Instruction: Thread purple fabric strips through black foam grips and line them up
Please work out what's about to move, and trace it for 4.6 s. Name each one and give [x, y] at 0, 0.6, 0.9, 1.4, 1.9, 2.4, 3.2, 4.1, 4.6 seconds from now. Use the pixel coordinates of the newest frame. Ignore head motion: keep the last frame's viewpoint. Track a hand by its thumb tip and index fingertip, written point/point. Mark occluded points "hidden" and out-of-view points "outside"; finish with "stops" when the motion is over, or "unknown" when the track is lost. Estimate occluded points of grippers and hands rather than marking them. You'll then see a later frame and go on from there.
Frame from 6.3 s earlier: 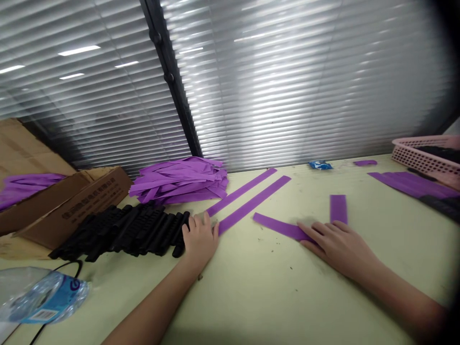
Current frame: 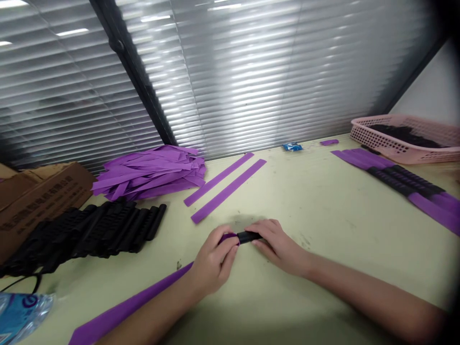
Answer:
purple fabric strip: [162, 285] [163, 285] [163, 284] [167, 279] [173, 269] [177, 265] [184, 256] [187, 253] [188, 257]
left hand: [234, 249]/[243, 244] [232, 244]/[237, 242] [235, 244]/[236, 242] [232, 242]/[233, 242] [233, 243]/[238, 246] [235, 246]/[235, 241] [231, 241]/[235, 240] [231, 244]/[238, 244] [235, 242]/[238, 241]
right hand: [255, 241]/[245, 233] [254, 241]/[245, 233] [254, 241]/[245, 233] [256, 236]/[247, 229] [254, 238]/[246, 232] [257, 235]/[247, 230] [259, 232]/[250, 227] [260, 234]/[249, 226] [257, 238]/[250, 230]

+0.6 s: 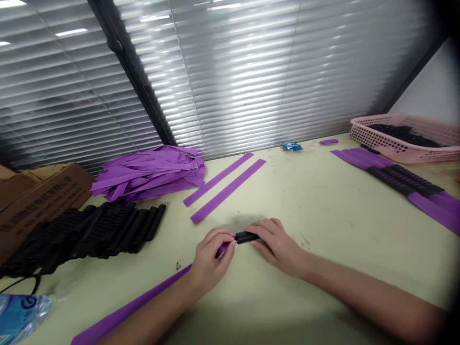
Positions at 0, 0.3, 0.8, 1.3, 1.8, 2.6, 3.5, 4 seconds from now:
purple fabric strip: [162, 286] [163, 284] [166, 280] [172, 269] [176, 266] [184, 257] [186, 253] [187, 257]
right hand: [254, 241]/[244, 233] [254, 241]/[244, 233] [256, 236]/[247, 229] [254, 238]/[245, 232] [257, 235]/[246, 230] [259, 232]/[250, 227] [260, 234]/[249, 226] [256, 238]/[250, 230]

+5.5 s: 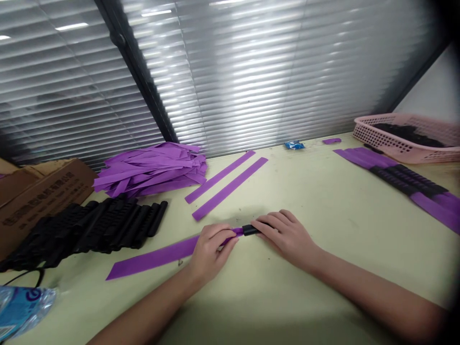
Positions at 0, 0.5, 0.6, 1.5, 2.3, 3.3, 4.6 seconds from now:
purple fabric strip: [193, 245] [195, 244] [195, 245] [199, 243] stops
left hand: [235, 240]/[238, 236] [233, 240]/[238, 239] [233, 240]/[238, 239] [236, 241]/[238, 236] [235, 242]/[240, 245] stops
right hand: [261, 231]/[252, 224] [263, 232]/[252, 226] [263, 232]/[252, 227] [262, 233]/[254, 224] [258, 241]/[251, 228] [260, 237]/[253, 228] [260, 237]/[253, 228]

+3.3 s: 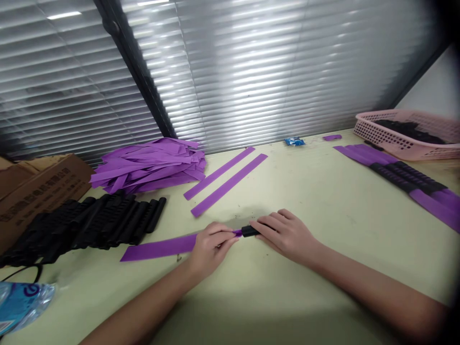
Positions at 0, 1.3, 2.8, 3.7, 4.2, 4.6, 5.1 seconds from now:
purple fabric strip: [200, 240] [201, 238] [201, 240] [201, 243] [207, 235] [219, 244] [222, 249]
black foam grip: [261, 228] [261, 228] [258, 230] [257, 225] [260, 206] [268, 213] [266, 214]
left hand: [235, 239]/[239, 238] [236, 239]/[241, 240] [233, 239]/[240, 239] [234, 235]/[239, 235] [246, 220]/[247, 217] [253, 227]/[256, 226] [256, 228]/[256, 227]
right hand: [259, 234]/[252, 224] [258, 233]/[251, 225] [257, 234]/[250, 227] [248, 234]/[251, 222] [255, 214]/[254, 206] [263, 221]/[263, 213] [260, 222]/[261, 214]

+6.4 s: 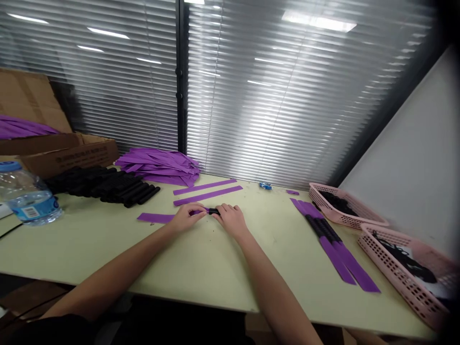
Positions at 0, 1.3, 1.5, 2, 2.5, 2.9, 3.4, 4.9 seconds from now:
left hand: [206, 213]/[208, 213] [207, 214]/[208, 216] [207, 214]/[208, 217] [206, 216]/[209, 214] [205, 213]/[206, 215] [205, 215]/[208, 216] [207, 214]/[209, 214] [207, 224]/[212, 221]

